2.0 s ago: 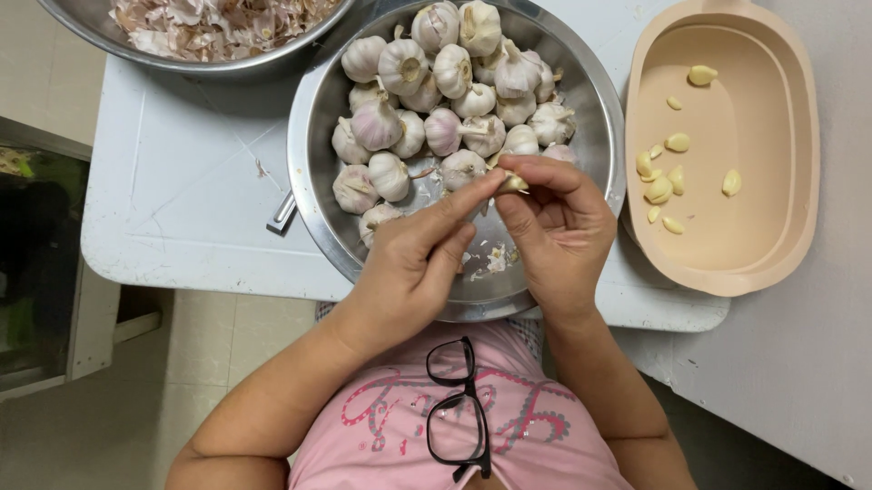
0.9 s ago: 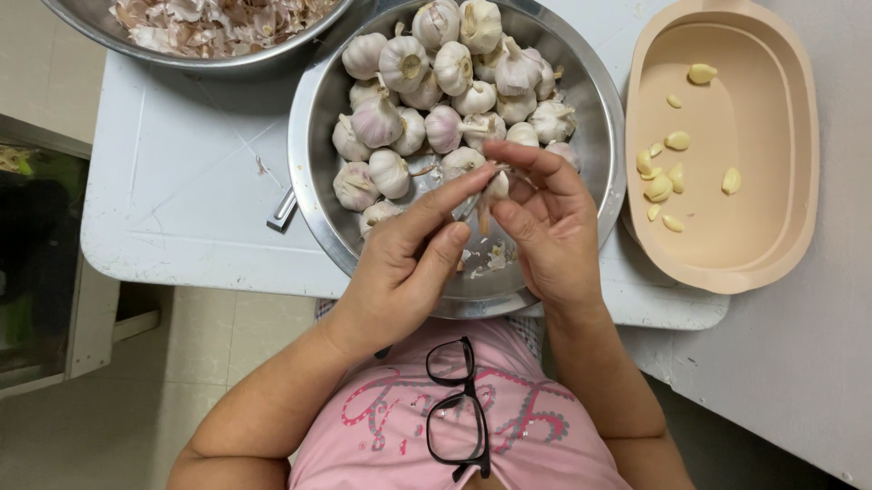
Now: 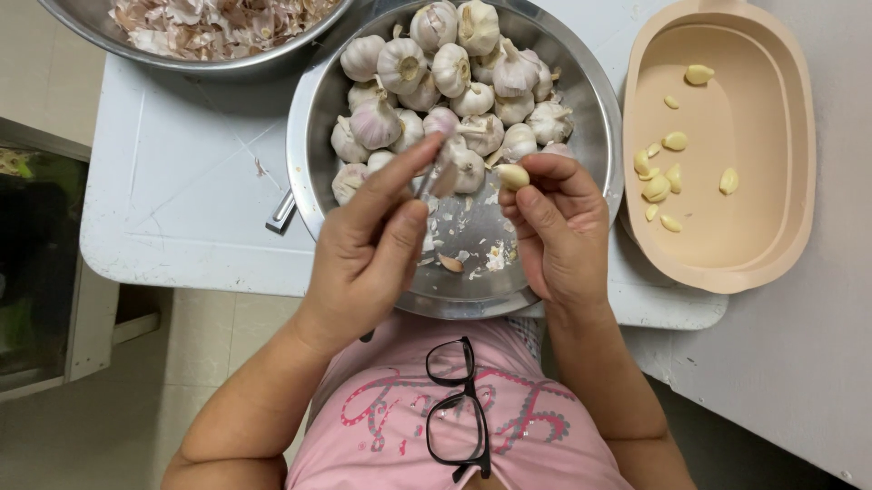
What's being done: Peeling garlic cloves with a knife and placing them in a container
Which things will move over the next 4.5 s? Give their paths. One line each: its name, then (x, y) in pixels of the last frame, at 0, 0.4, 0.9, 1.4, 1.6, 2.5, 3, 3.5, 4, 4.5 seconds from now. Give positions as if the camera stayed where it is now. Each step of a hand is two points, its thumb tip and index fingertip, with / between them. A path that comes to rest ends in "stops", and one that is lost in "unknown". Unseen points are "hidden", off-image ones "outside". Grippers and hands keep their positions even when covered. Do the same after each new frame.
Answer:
green-handled knife: (413, 218) (219, 122) (341, 169) (466, 217) (477, 214) (444, 219) (275, 177) (158, 72) (236, 122) (395, 253)
plump garlic clove: (512, 176) (520, 165) (514, 171) (516, 180) (511, 185) (504, 188) (601, 150) (667, 119) stops
slender garlic clove: (451, 263) (451, 263) (451, 263) (451, 263) (451, 263) (451, 263) (451, 263) (451, 263) (424, 291) (403, 295)
left hand: (424, 209)/(433, 143) outside/(247, 52) (435, 178)/(464, 116) (476, 227)/(508, 175) (462, 230)/(495, 176) (456, 227)/(491, 183) (323, 50)/(314, 67) (320, 4)/(321, 36) outside (433, 140)/(443, 89)
right hand: (522, 194)/(528, 164) (537, 180)/(532, 149) (525, 179)/(520, 149) (528, 190)/(518, 160) (520, 196)/(509, 164) (514, 196)/(508, 167) (601, 157)/(615, 135) (552, 195)/(547, 184) (439, 290)/(437, 288) (422, 293)/(408, 295)

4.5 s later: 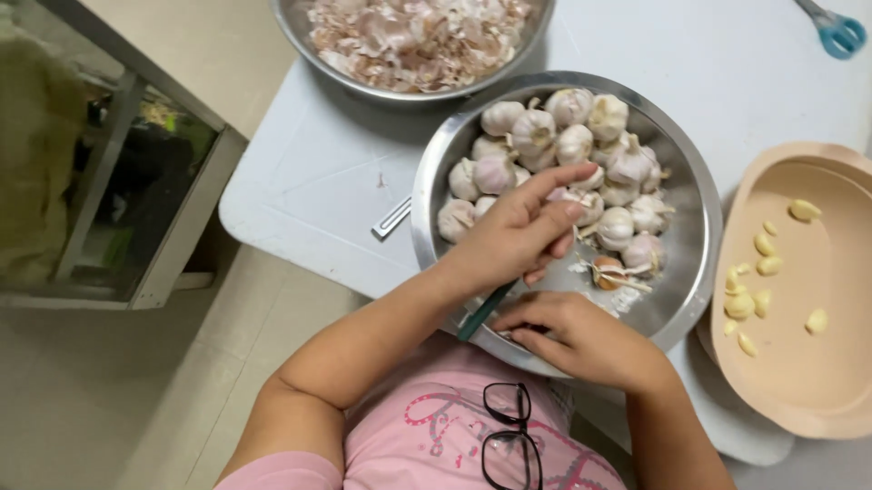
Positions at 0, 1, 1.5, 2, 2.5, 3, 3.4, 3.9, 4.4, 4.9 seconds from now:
green-handled knife: (501, 291) (589, 278) (594, 289) (588, 291) (583, 291) (594, 288) (605, 293) (565, 323) (533, 298) (582, 305)
slender garlic clove: (505, 332) (631, 246) (643, 260) (641, 261) (644, 259) (643, 263) (658, 266) (659, 273) (670, 268) (660, 274)
left hand: (573, 205)/(592, 165) (613, 277)/(638, 233) (620, 285)/(651, 246) (610, 283)/(639, 247) (609, 278)/(631, 249) (620, 283)/(638, 260) (630, 295)/(647, 273) (616, 285)/(636, 269) (586, 265)/(600, 236) (606, 308)/(637, 266)
right hand: (511, 335)/(494, 332) (635, 254)/(640, 235) (634, 260)/(640, 238) (628, 262)/(636, 242) (626, 261)/(636, 247) (624, 265)/(632, 257) (633, 268)/(641, 258) (633, 276)/(645, 253) (647, 272)/(662, 252) (635, 278)/(659, 250)

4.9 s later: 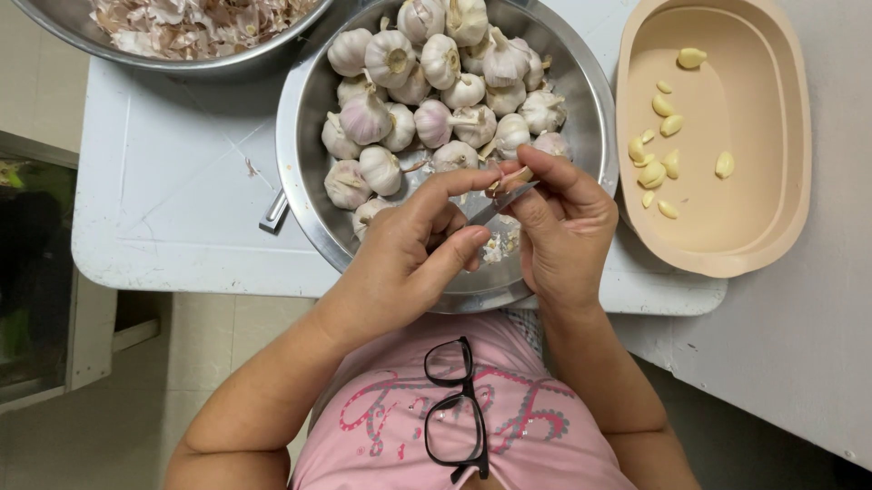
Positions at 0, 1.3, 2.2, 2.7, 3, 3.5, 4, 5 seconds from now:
green-handled knife: (456, 238) (449, 233) (428, 277) (447, 248) (433, 273) (443, 250) (435, 268) (446, 241)
right hand: (515, 189)/(529, 152) (511, 189)/(521, 165) (522, 200)/(526, 165) (508, 202)/(521, 171) (515, 193)/(523, 162) (509, 191)/(521, 164) (514, 189)/(526, 166) (527, 182)/(535, 162)

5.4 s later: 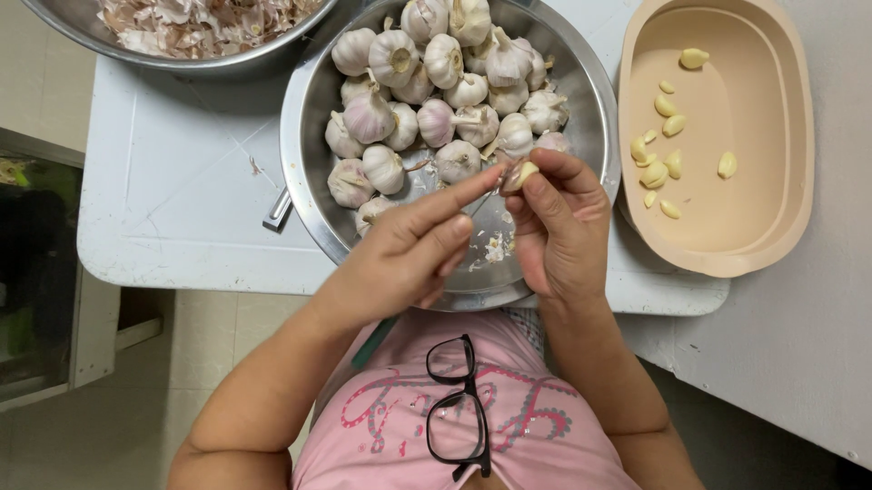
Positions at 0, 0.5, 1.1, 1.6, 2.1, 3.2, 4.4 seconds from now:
green-handled knife: (429, 272) (446, 241) (424, 275) (443, 242) (422, 237) (167, 85) (437, 209)
slender garlic clove: (520, 176) (517, 174) (513, 179) (519, 182) (513, 179) hidden (652, 219)
partial garlic bulb with stem: hidden hidden hidden hidden hidden (524, 191) (476, 209)
left hand: (470, 223)/(501, 166) (472, 230)/(497, 166) (463, 224)/(495, 170) (470, 231)/(498, 180) (449, 222)/(477, 168) outside (469, 201)/(464, 168)
right hand: (530, 181)/(537, 158) (522, 182)/(533, 160) (523, 183)/(531, 162) (512, 195)/(530, 164) (508, 195)/(551, 125) (533, 190)/(516, 182) (475, 199)/(469, 189)

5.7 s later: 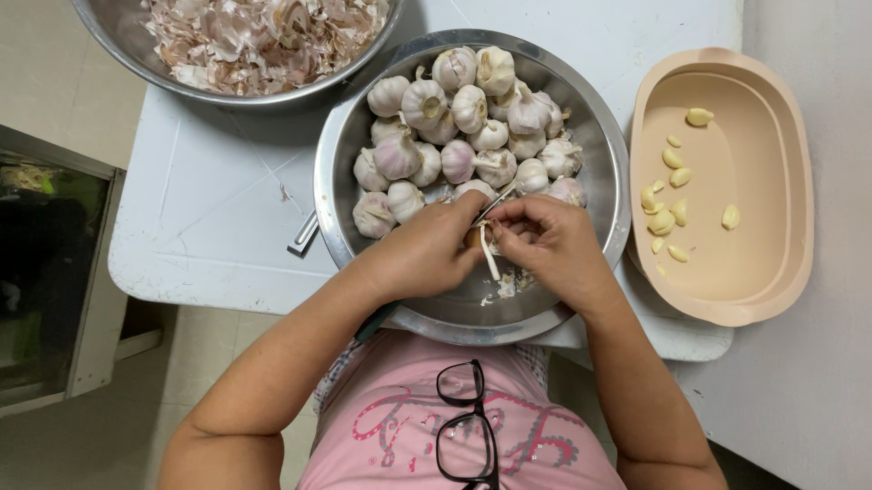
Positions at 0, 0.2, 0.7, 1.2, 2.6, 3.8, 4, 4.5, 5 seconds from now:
green-handled knife: (433, 263) (433, 265) (437, 254) (482, 262) (479, 280) (454, 300) (448, 296) (480, 269) (481, 267)
partial garlic bulb with stem: (481, 237) (480, 239) (480, 256) hidden hidden hidden hidden hidden hidden
small garlic clove: hidden hidden (540, 190) (540, 215) (537, 232) (540, 241) (538, 235) (536, 217) (538, 221)
left hand: (481, 254)/(480, 221) (480, 253)/(475, 222) (496, 216)/(495, 192) (516, 259)/(534, 208) (507, 270)/(528, 235) (498, 254)/(521, 225) (489, 245)/(504, 212) (507, 266)/(521, 217) (506, 266)/(526, 224)
right hand: (496, 235)/(494, 220) (499, 235)/(494, 216) (537, 203)/(543, 179) (531, 219)/(551, 204) (532, 238)/(549, 242) (550, 249)/(547, 232) (548, 247)/(549, 227) (532, 236)/(542, 203) (531, 235)/(541, 207)

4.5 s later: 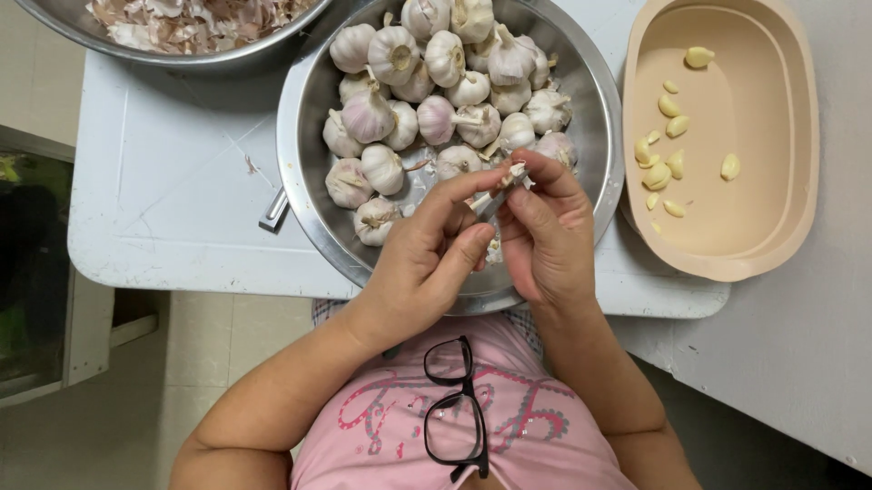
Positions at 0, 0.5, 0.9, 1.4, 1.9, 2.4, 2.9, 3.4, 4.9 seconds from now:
green-handled knife: (456, 234) (457, 231) (431, 262) (431, 261) (416, 267) (423, 271) (431, 273) (460, 243) (193, 114)
small garlic clove: (518, 176) (520, 179) (514, 179) (515, 183) (510, 185) (492, 192) (510, 193) (517, 190) (711, 127)
left hand: (485, 230)/(498, 175) (484, 230)/(504, 182) (471, 217)/(503, 177) (477, 221)/(505, 181) (455, 216)/(486, 186) (472, 232)/(490, 175) (474, 241)/(503, 185) (476, 243)/(508, 193) outside/(213, 30)
right hand: (514, 196)/(524, 160) (512, 195)/(523, 163) (517, 189)/(521, 156) (503, 201)/(518, 158) (522, 194)/(518, 174) (503, 199)/(521, 158) (522, 194)/(534, 146) (529, 190)/(532, 148) (712, 132)/(725, 98)

